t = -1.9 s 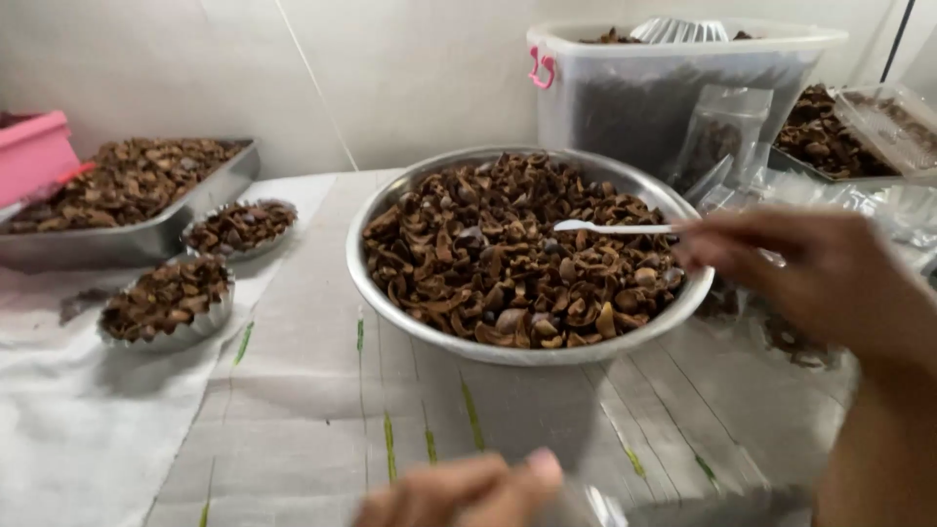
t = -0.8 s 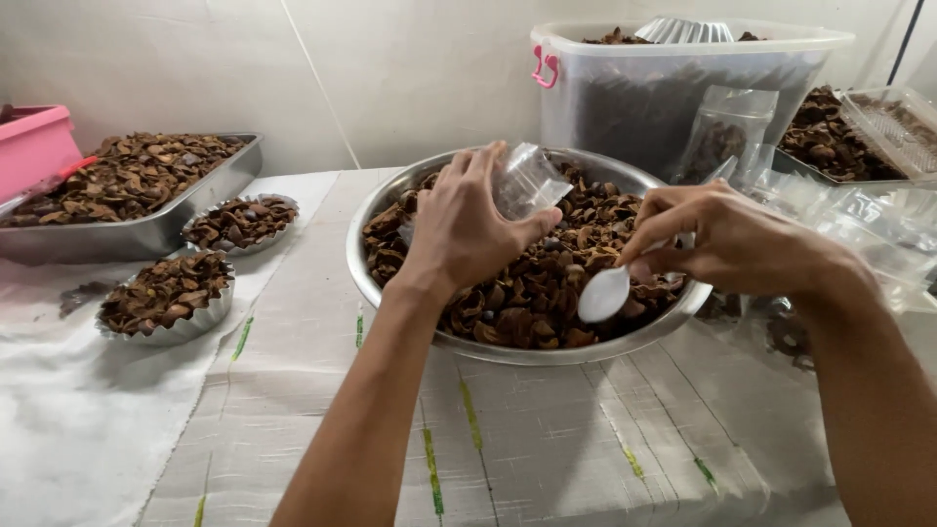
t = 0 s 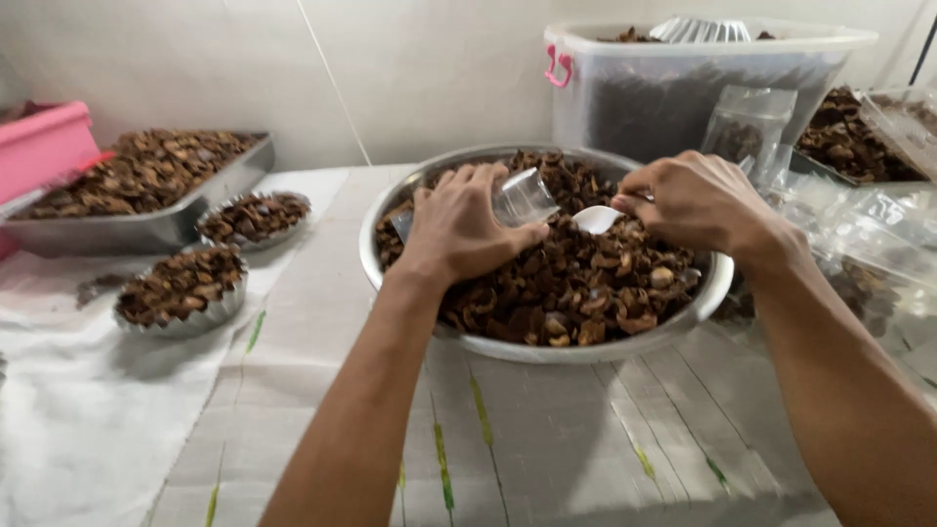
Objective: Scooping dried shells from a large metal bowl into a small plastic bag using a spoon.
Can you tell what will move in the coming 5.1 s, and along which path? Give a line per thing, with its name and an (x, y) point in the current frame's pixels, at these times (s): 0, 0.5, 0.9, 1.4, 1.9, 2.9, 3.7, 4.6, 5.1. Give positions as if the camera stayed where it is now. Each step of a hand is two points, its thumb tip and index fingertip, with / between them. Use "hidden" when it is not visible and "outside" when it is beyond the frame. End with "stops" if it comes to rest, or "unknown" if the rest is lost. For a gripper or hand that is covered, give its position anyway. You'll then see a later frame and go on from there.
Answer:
white plastic spoon: (606, 217) (590, 220) (585, 199) (600, 203) (596, 215) (584, 174) (584, 216) (583, 196) (556, 214)
small clear plastic bag: (514, 202) (519, 205) (519, 206) (517, 203) (520, 190) (517, 190) (509, 195) (476, 175) (469, 167)
left hand: (553, 233)/(506, 173) (553, 237)/(516, 178) (550, 242)/(511, 176) (547, 240)/(510, 175) (550, 227)/(513, 168) (548, 223)/(512, 156) (533, 230)/(502, 172) (519, 145)/(501, 127) (524, 167)/(465, 104)
right hand: (626, 211)/(627, 222) (601, 202)/(620, 229) (600, 184)/(625, 217) (618, 197)/(631, 206) (602, 201)/(613, 226) (605, 164)/(619, 184) (603, 197)/(617, 227) (602, 183)/(617, 195) (571, 223)/(567, 204)

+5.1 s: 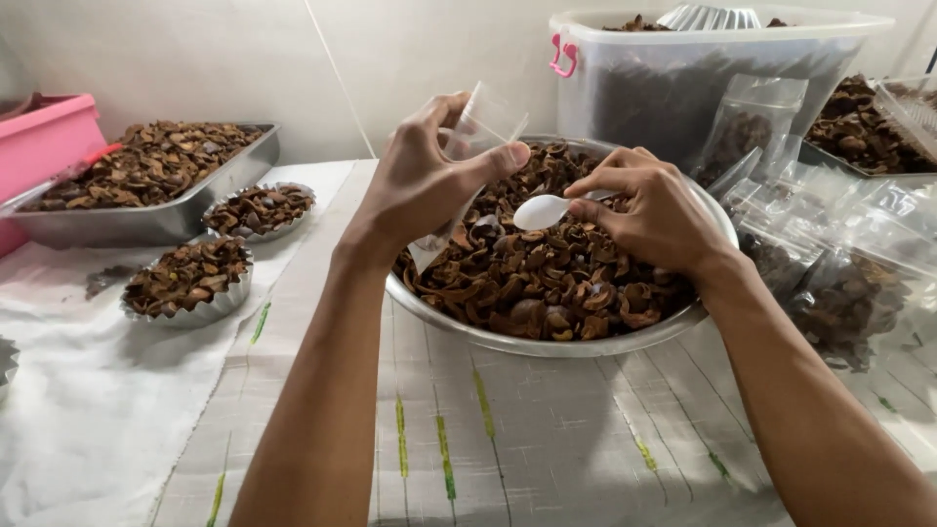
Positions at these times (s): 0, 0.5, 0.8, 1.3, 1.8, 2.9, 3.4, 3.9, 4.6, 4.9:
white plastic spoon: (558, 206) (553, 235) (566, 211) (579, 209) (576, 212) (584, 209) (584, 217) (575, 215) (581, 181) (544, 192)
small clear plastic bag: (468, 158) (496, 172) (506, 194) stops
left hand: (524, 157)/(465, 94) (530, 200)/(486, 141) (537, 230)/(499, 164) (536, 232)/(499, 165) (537, 235)/(500, 166) (533, 230)/(492, 154) (536, 228)/(494, 154) (540, 226)/(493, 156) (537, 226)/(494, 161) (539, 226)/(496, 163)
right hand: (573, 216)/(569, 197) (569, 229)/(565, 222) (587, 207)/(583, 212) (589, 190)/(597, 208) (587, 189)/(611, 221) (605, 187)/(616, 209) (602, 200)/(615, 220) (584, 195)/(601, 222) (590, 160)/(613, 191) (561, 179)/(570, 188)

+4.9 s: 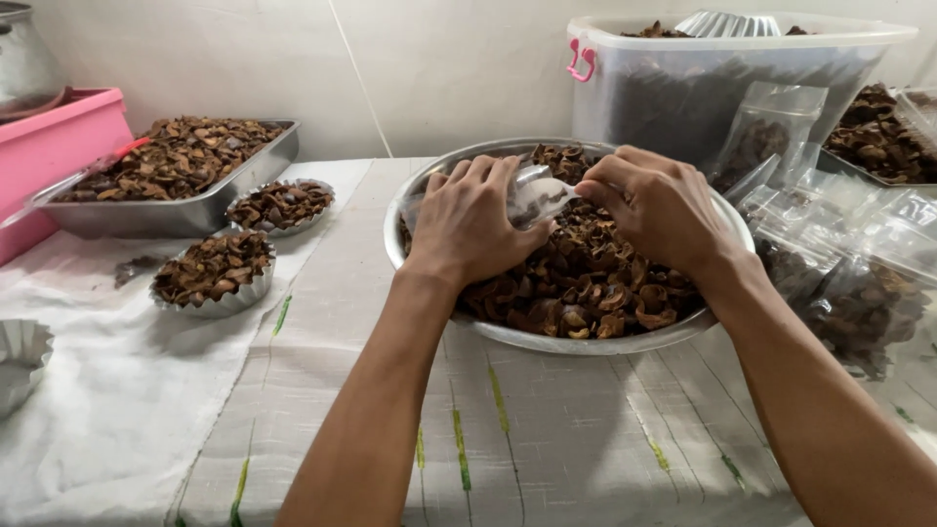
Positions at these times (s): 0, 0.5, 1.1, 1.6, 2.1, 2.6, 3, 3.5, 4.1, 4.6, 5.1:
white plastic spoon: (561, 192) (604, 193) (590, 188) (584, 204) (578, 205) (590, 170) (591, 162) (576, 202) (583, 204) (577, 170) (612, 138)
small clear plastic bag: (526, 198) (523, 183) (521, 181) (519, 184) (517, 183) (517, 185) (515, 178) (518, 169) (518, 169) (520, 187) (523, 185)
left hand: (555, 225)/(514, 163) (549, 211)/(512, 156) (549, 212)/(503, 145) (548, 213)/(502, 145) (548, 212)/(502, 146) (545, 214)/(499, 151) (543, 207)/(500, 145) (552, 201)/(507, 124) (551, 200)/(505, 131) (544, 217)/(503, 153) (551, 213)/(510, 144)
right hand: (579, 179)/(587, 188) (622, 190)/(627, 203) (611, 178)/(613, 198) (602, 190)/(608, 211) (593, 192)/(601, 213) (607, 164)/(612, 181) (616, 158)/(618, 166) (587, 189)/(594, 203) (597, 193)/(608, 214) (593, 167)/(599, 179) (632, 141)/(636, 141)

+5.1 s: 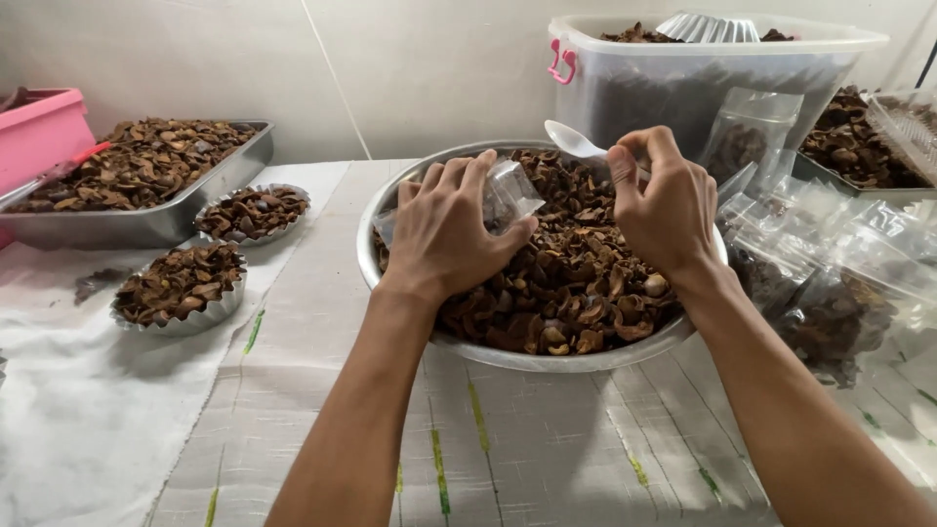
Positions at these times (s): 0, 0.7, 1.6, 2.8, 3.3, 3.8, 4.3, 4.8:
white plastic spoon: (593, 149) (570, 196) (597, 216) (580, 205) (566, 216) (569, 187) (561, 186) (543, 198)
small clear plastic bag: (504, 198) (504, 211) (503, 200) (490, 183) (505, 199) stops
left hand: (532, 227)/(490, 155) (533, 238)/(493, 174) (534, 226)/(494, 164) (523, 203)/(476, 125) (538, 225)/(502, 146) (532, 229)/(493, 151) (535, 226)/(496, 144) (529, 236)/(502, 147)
right hand: (613, 153)/(617, 153) (593, 162)/(596, 100) (608, 210)/(608, 222) (593, 206)/(593, 216) (581, 207)/(579, 220) (584, 185)/(586, 189) (579, 193)/(577, 183) (565, 204)/(562, 197)

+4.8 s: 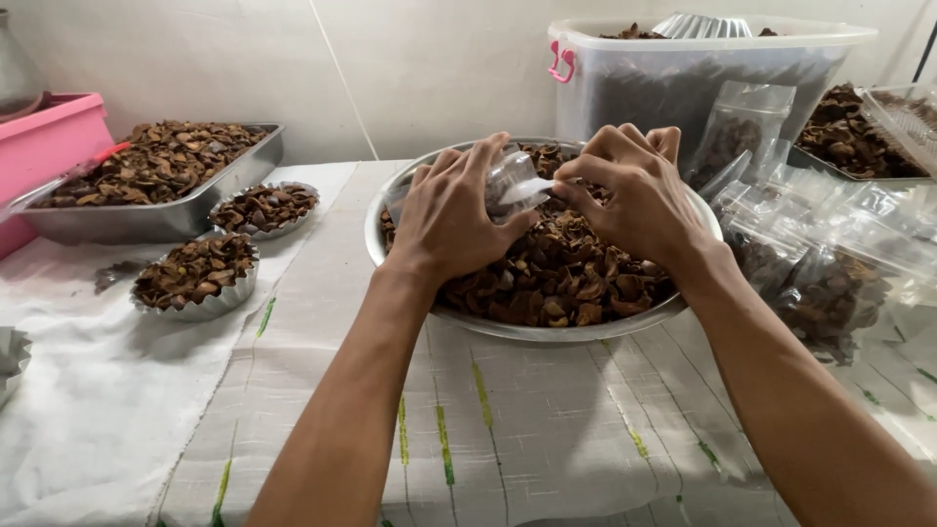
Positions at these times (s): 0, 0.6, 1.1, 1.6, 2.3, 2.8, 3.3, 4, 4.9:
white plastic spoon: (542, 184) (544, 190) (532, 192) (548, 190) (543, 174) (595, 186) (576, 195) (579, 183) (568, 204)
right hand: (563, 190)/(560, 183) (563, 195)/(564, 185) (552, 193)/(544, 187) (564, 200)/(547, 184) (569, 180)/(561, 177) (607, 203)/(602, 213) (589, 194)/(589, 196) (583, 180)/(587, 183) (580, 199)/(582, 203)

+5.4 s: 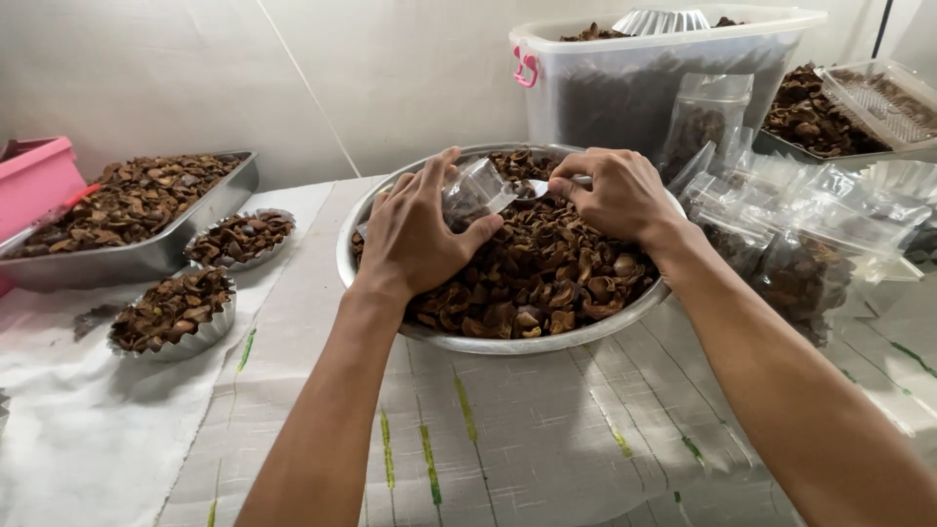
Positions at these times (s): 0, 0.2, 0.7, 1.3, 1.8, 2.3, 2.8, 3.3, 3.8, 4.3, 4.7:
white plastic spoon: (543, 186) (542, 164) (516, 178) (509, 187) (518, 191) (508, 188) (695, 35) (654, 45) (580, 146) (582, 193) (560, 203)
right hand: (548, 179)/(553, 184) (550, 161)/(552, 162) (538, 182)/(539, 177) (529, 192)/(529, 191) (542, 189)/(544, 189) (529, 188)/(535, 189) (699, 56)/(697, 44) (649, 80)/(651, 69) (594, 166)/(587, 173) (590, 189)/(586, 194) (566, 198)/(565, 201)

